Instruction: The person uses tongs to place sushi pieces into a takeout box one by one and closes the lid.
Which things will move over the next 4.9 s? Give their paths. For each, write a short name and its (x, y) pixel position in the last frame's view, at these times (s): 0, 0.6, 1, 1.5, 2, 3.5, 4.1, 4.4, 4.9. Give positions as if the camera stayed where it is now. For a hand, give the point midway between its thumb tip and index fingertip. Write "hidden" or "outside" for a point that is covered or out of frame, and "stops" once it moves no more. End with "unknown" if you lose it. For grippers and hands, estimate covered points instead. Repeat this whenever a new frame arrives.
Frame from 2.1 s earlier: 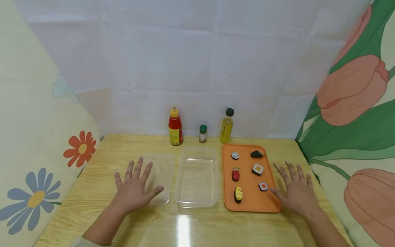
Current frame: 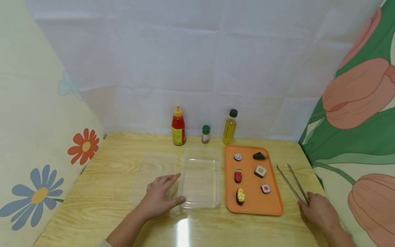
metal tongs: (296, 186) (296, 184) (298, 181) (288, 183) (280, 189) (268, 210) (266, 213) stops
right hand: (289, 196) (291, 190) (292, 190) (281, 191) (273, 196) (263, 217) (260, 220) stops

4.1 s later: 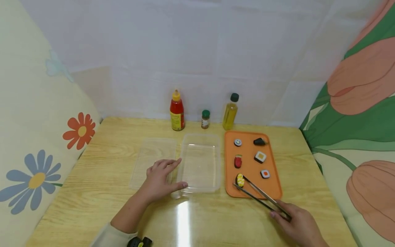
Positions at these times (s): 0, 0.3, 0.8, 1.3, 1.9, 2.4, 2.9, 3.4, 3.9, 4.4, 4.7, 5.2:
metal tongs: (264, 200) (264, 200) (264, 199) (264, 197) (263, 187) (262, 182) (257, 179) (249, 176) (242, 170) (237, 161) (234, 158) (227, 154)
yellow corn-topped sushi: (239, 180) (239, 180) (242, 178) (242, 176) (240, 168) (236, 163) (232, 161) (222, 160) (216, 157) (213, 149) (211, 147) (205, 145)
right hand: (258, 205) (257, 207) (259, 205) (260, 203) (260, 195) (258, 190) (255, 187) (246, 183) (239, 178) (234, 169) (231, 166) (226, 160)

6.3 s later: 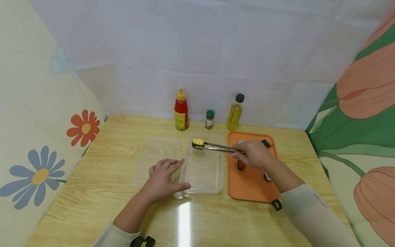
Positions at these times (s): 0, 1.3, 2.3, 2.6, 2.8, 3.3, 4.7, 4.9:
metal tongs: (220, 148) (215, 144) (218, 143) (220, 145) (225, 148) (233, 152) (260, 162) (263, 164)
right hand: (218, 151) (215, 148) (219, 149) (219, 149) (223, 151) (231, 156) (258, 169) (260, 171)

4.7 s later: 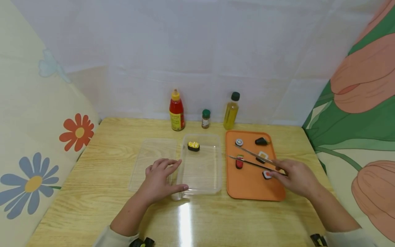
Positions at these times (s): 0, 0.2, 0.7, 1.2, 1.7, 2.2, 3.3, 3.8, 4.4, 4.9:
metal tongs: (257, 161) (260, 163) (266, 169) (265, 172) (263, 174) (262, 175) (264, 169) (263, 162) (261, 157) (256, 155)
red-topped sushi: (239, 162) (239, 162) (239, 162) (239, 162) (239, 162) (239, 163) (240, 157) (239, 151) (234, 146) (228, 144)
right hand: (256, 168) (258, 169) (261, 175) (261, 178) (260, 181) (258, 181) (261, 177) (261, 170) (259, 164) (253, 163)

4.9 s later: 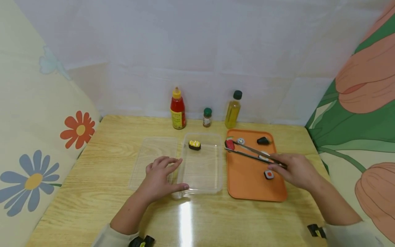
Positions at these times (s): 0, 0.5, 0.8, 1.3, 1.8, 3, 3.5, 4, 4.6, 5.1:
metal tongs: (257, 155) (247, 154) (242, 153) (233, 153) (227, 154) (216, 152) (213, 152) (213, 152) (215, 152) (224, 151)
red-topped sushi: (230, 144) (221, 145) (215, 145) (208, 147) (203, 150) (193, 152) stops
right hand: (255, 163) (246, 160) (240, 160) (231, 158) (225, 157) (213, 154) (211, 154) (208, 151) (216, 155) (222, 153)

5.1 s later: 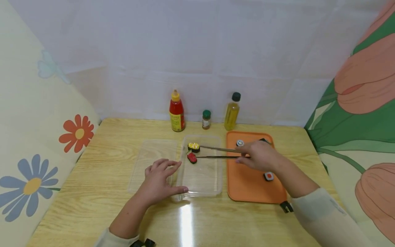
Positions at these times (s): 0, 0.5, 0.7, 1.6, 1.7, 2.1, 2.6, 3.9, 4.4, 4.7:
metal tongs: (223, 153) (229, 154) (234, 154) (248, 155) (250, 155) (257, 155) (262, 153) (262, 152) (260, 153) (256, 154)
small round white sushi roll: (239, 143) (239, 143) (239, 143) (239, 143) (239, 143) (239, 143) (239, 143) (240, 145) (236, 146) (230, 147)
right hand: (221, 155) (228, 158) (232, 158) (246, 161) (247, 161) (253, 160) (258, 159) (259, 157) (257, 159) (253, 159)

